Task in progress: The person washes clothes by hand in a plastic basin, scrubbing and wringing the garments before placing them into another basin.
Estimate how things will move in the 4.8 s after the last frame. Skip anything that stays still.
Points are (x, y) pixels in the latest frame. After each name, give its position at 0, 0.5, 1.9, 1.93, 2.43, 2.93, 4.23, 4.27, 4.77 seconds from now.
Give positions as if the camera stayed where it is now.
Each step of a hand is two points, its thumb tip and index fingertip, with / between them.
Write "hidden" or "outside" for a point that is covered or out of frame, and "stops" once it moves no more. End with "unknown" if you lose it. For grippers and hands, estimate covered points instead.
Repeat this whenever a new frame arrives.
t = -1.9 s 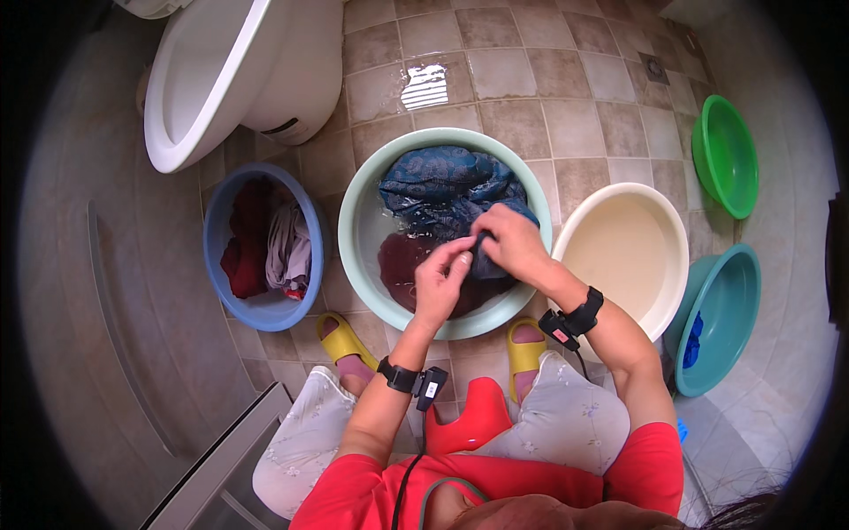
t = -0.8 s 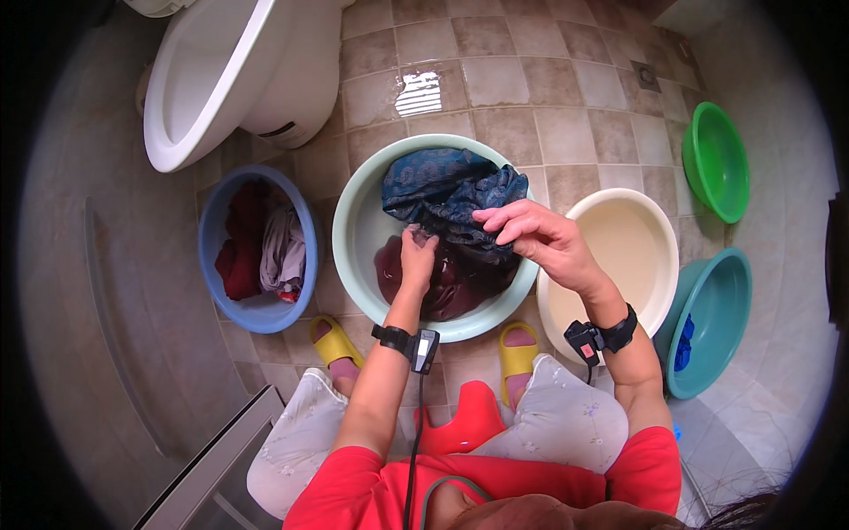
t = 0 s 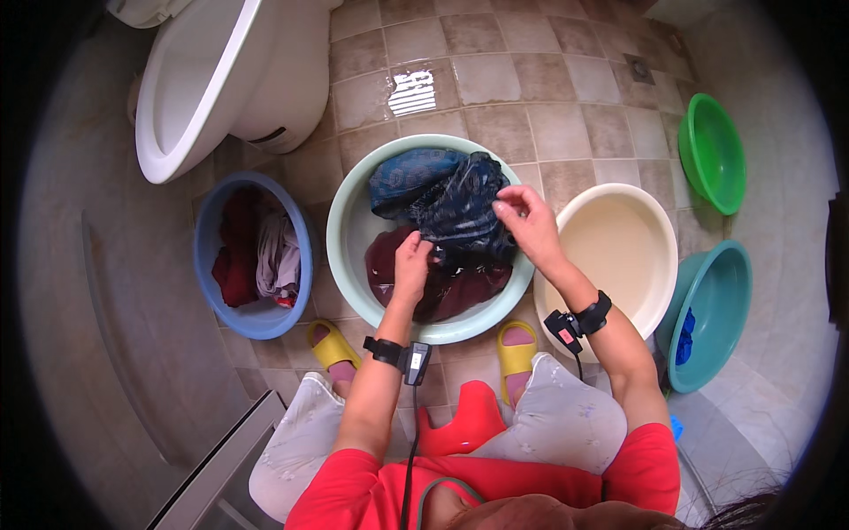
blue patterned garment: (448, 203) (432, 232) (432, 202) (439, 201) (444, 188) (441, 205) (435, 244) (436, 244) (439, 265)
left hand: (429, 241)/(434, 237) (390, 254)/(410, 236) (416, 248)/(400, 228) (411, 246)/(400, 226) (447, 234)/(426, 204) (434, 265)/(443, 254) (430, 364)/(426, 344) (429, 362)/(423, 342) (444, 385)/(414, 369)
right hand: (495, 208)/(499, 197) (481, 242)/(482, 222) (482, 216)/(489, 193) (486, 214)/(495, 190) (470, 239)/(478, 198) (482, 226)/(474, 211) (447, 319)/(446, 316) (451, 321)/(449, 318) (462, 250)/(463, 246)

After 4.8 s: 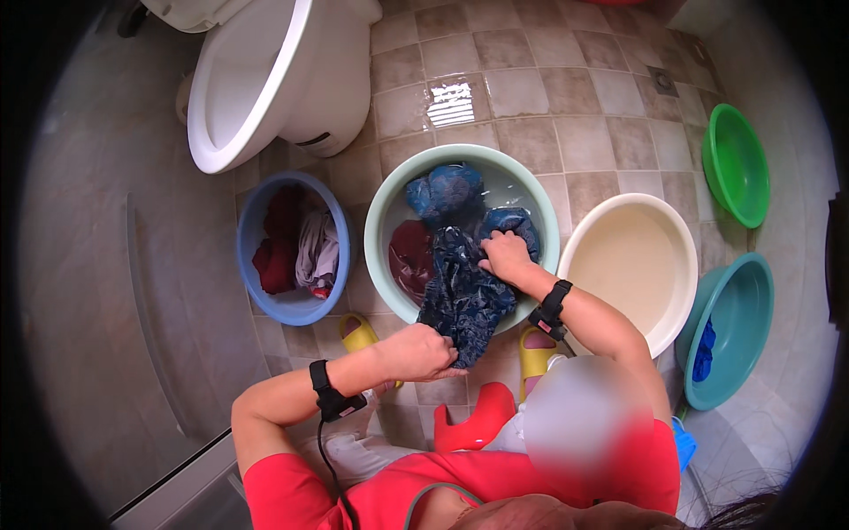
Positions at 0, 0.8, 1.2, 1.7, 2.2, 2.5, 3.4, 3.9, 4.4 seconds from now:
blue patterned garment: (464, 265) (456, 247) (463, 236) (462, 234) (470, 230) (457, 230) (465, 230) (465, 229) (450, 248)
left hand: (459, 375)/(434, 359) (375, 272)/(366, 268) (435, 274)/(432, 229) (427, 259)/(430, 239) (420, 268)/(413, 257) (398, 266)/(386, 251) (440, 267)/(441, 248) (440, 266)/(438, 254) (431, 258)/(416, 229)
right hand: (488, 254)/(490, 250) (565, 200)/(548, 173) (502, 244)/(478, 222) (489, 253)/(475, 228) (513, 237)/(507, 232) (517, 224)/(511, 214) (485, 264)/(478, 233) (485, 251)/(486, 234) (479, 227)/(469, 221)

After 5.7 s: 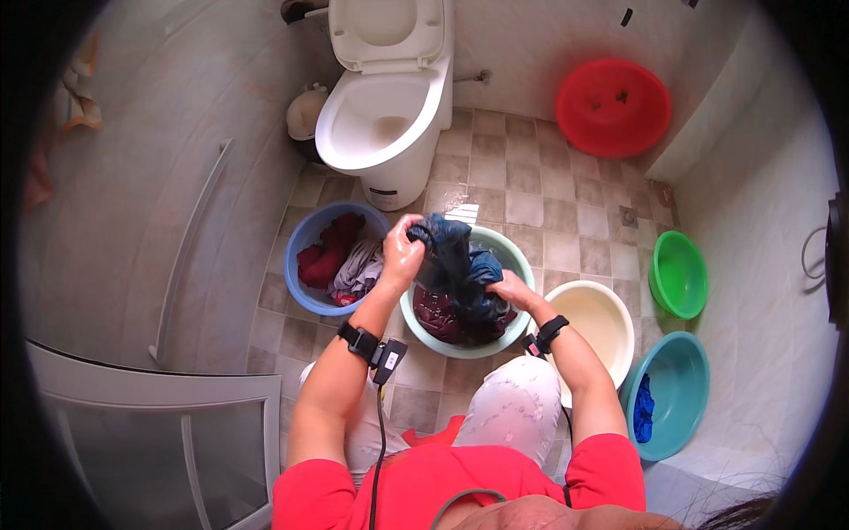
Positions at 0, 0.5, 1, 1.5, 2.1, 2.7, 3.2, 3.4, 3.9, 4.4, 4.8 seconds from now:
blue patterned garment: (458, 268) (483, 240) (466, 290) (468, 273) (471, 269) (480, 280) (470, 305) (472, 304) (477, 308) (476, 283) (478, 263)
left hand: (415, 243)/(421, 224) (429, 278)/(428, 248) (472, 308)/(469, 246) (468, 267)/(465, 248) (476, 289)/(476, 257) (462, 302)/(454, 263) (450, 343)/(460, 299) (446, 341)/(459, 299) (441, 328)/(457, 293) (478, 314)/(467, 267) (492, 279)/(477, 253)
right hand: (482, 293)/(476, 282) (502, 218)/(501, 179) (477, 284)/(471, 262) (469, 290)/(471, 256) (474, 265)/(476, 239) (501, 275)/(491, 250) (497, 331)/(479, 299) (497, 318)/(483, 299) (494, 318)/(491, 310) (493, 291)/(476, 271) (478, 260)/(466, 228)

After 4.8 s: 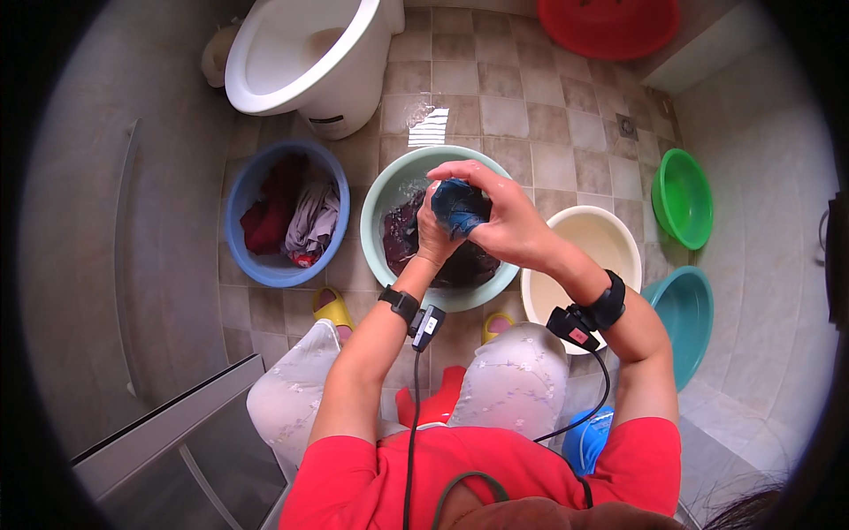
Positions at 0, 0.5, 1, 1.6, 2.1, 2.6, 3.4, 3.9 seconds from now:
blue patterned garment: (459, 208) (475, 204) (453, 231) (463, 235) (464, 210) (433, 171) (436, 184) (424, 176)
left hand: (477, 217)/(455, 186) (443, 236)/(431, 202) (449, 278)/(439, 235) (445, 283)/(442, 234) (469, 246)/(441, 192) (467, 212)/(437, 177) (385, 153)/(404, 149) (416, 154)/(431, 149)
right hand: (462, 219)/(438, 175) (502, 212)/(477, 161) (482, 245)/(453, 224) (479, 241)/(462, 219) (487, 204)/(460, 178) (449, 205)/(440, 122) (458, 232)/(485, 149) (425, 225)/(450, 146)

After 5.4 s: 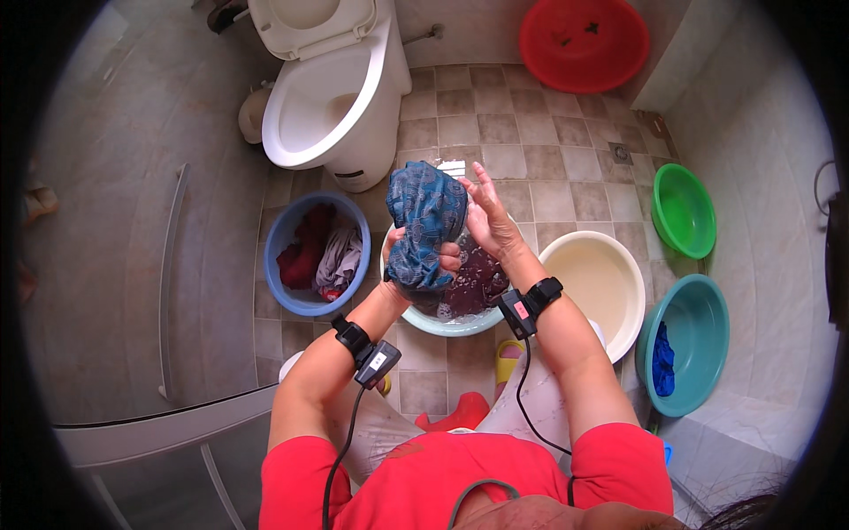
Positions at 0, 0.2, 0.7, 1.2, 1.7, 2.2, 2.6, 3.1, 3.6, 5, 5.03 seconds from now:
blue patterned garment: (424, 223) (431, 238) (443, 256) (454, 236) (452, 225) (397, 200) (414, 198) (419, 195) (408, 210) (438, 234) (435, 234)
left hand: (397, 227)/(452, 224) (395, 238)/(457, 248) (421, 252)/(450, 252) (469, 279)/(442, 240) (470, 244)/(443, 221) (427, 204)/(425, 207) (441, 202)/(441, 202) (435, 206)/(439, 207) (432, 201)/(432, 204) (422, 217)/(444, 224) (422, 219)/(448, 229)
right hand: (480, 187)/(471, 167) (506, 193)/(460, 164) (465, 189)/(456, 189) (444, 229)/(450, 219) (435, 211)/(450, 196) (432, 261)/(437, 205) (441, 238)/(450, 215) (436, 261)/(435, 247) (456, 237)/(451, 198) (486, 200)/(473, 217) (490, 198)/(476, 211)

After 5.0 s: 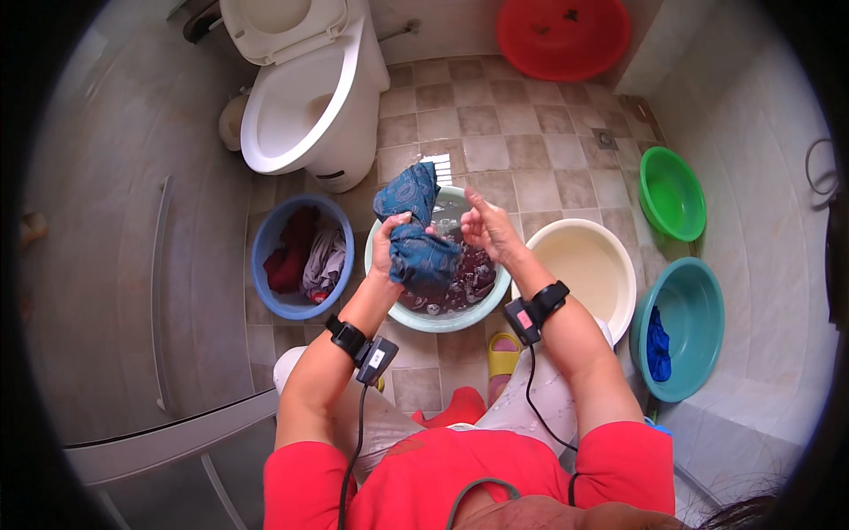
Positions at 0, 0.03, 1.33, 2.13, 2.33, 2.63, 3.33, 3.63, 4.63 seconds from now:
blue patterned garment: (417, 232) (413, 233) (449, 264) (321, 240) (287, 257) (299, 293) (312, 299) (294, 293) (295, 292)
maroon patterned garment: (458, 281) (458, 281) (458, 281) (458, 281) (458, 281) (458, 281) (458, 281) (458, 281) (436, 253)
left hand: (400, 215)/(423, 222) (399, 218)/(426, 226) (459, 255)/(456, 249) (309, 238)/(328, 233) (248, 275)/(260, 271) (279, 291)/(267, 293) (305, 302)/(302, 270) (311, 272)/(301, 250) (453, 298)/(433, 273)
right hand: (464, 194)/(454, 212) (469, 192)/(456, 205) (429, 218)/(448, 204) (328, 266)/(316, 209) (301, 273)/(273, 230) (316, 304)/(280, 277) (339, 303)/(307, 296) (329, 280)/(307, 265) (487, 266)/(464, 241)

